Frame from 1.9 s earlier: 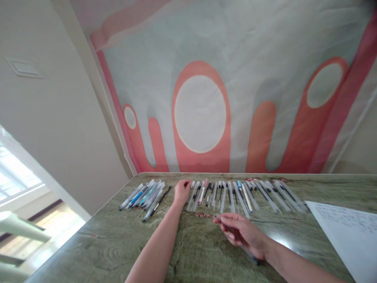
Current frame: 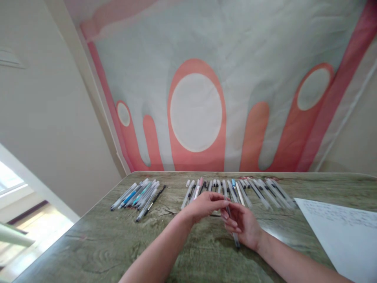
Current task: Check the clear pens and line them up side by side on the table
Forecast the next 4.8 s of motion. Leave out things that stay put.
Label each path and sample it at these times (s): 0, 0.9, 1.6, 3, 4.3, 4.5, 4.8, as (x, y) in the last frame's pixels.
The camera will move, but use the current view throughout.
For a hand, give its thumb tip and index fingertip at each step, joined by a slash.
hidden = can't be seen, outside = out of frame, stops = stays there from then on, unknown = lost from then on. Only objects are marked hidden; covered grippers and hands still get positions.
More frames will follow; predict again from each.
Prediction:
clear pen barrel: (232, 224) (212, 189) (212, 189) (209, 188) (186, 173) (169, 174) (176, 183)
left hand: (229, 204)/(232, 205) (203, 177)/(207, 176) (203, 176)/(206, 175) (202, 175)/(205, 174) (178, 164)/(181, 162) (163, 163)/(166, 161) (181, 178)/(182, 181)
right hand: (227, 204)/(225, 210) (225, 202)/(224, 210) (226, 201)/(222, 208) (224, 203)/(218, 207) (220, 210)/(219, 213) stops

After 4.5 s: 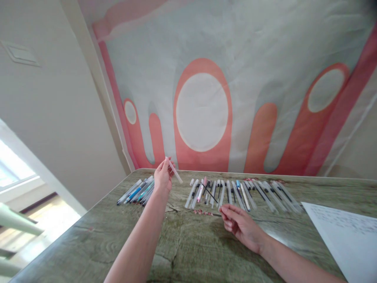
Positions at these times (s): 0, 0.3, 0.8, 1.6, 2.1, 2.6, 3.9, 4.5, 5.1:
clear pen barrel: (175, 171) (181, 181) (187, 188) (187, 191) stops
thin black ink refill: (209, 193) (210, 193) (210, 193) (210, 193) (211, 193) (215, 187) hidden hidden hidden
left hand: (169, 160)/(172, 159) (185, 176)/(187, 179) (190, 185)/(188, 182) (192, 186)/(190, 185) (190, 183)/(190, 182) unknown

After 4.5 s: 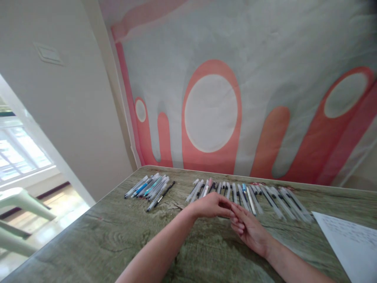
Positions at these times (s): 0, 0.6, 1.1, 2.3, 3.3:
black pen: (165, 194) (165, 194) (165, 194) (164, 192) (223, 219)
left hand: (235, 218)/(238, 215) (191, 183)/(192, 182) (194, 186)/(193, 185) (173, 184)/(172, 185) (237, 200)/(238, 212)
right hand: (233, 208)/(230, 208) (234, 207)/(229, 209) (234, 207)/(228, 210) (232, 210)/(228, 211) (240, 202)/(233, 198)

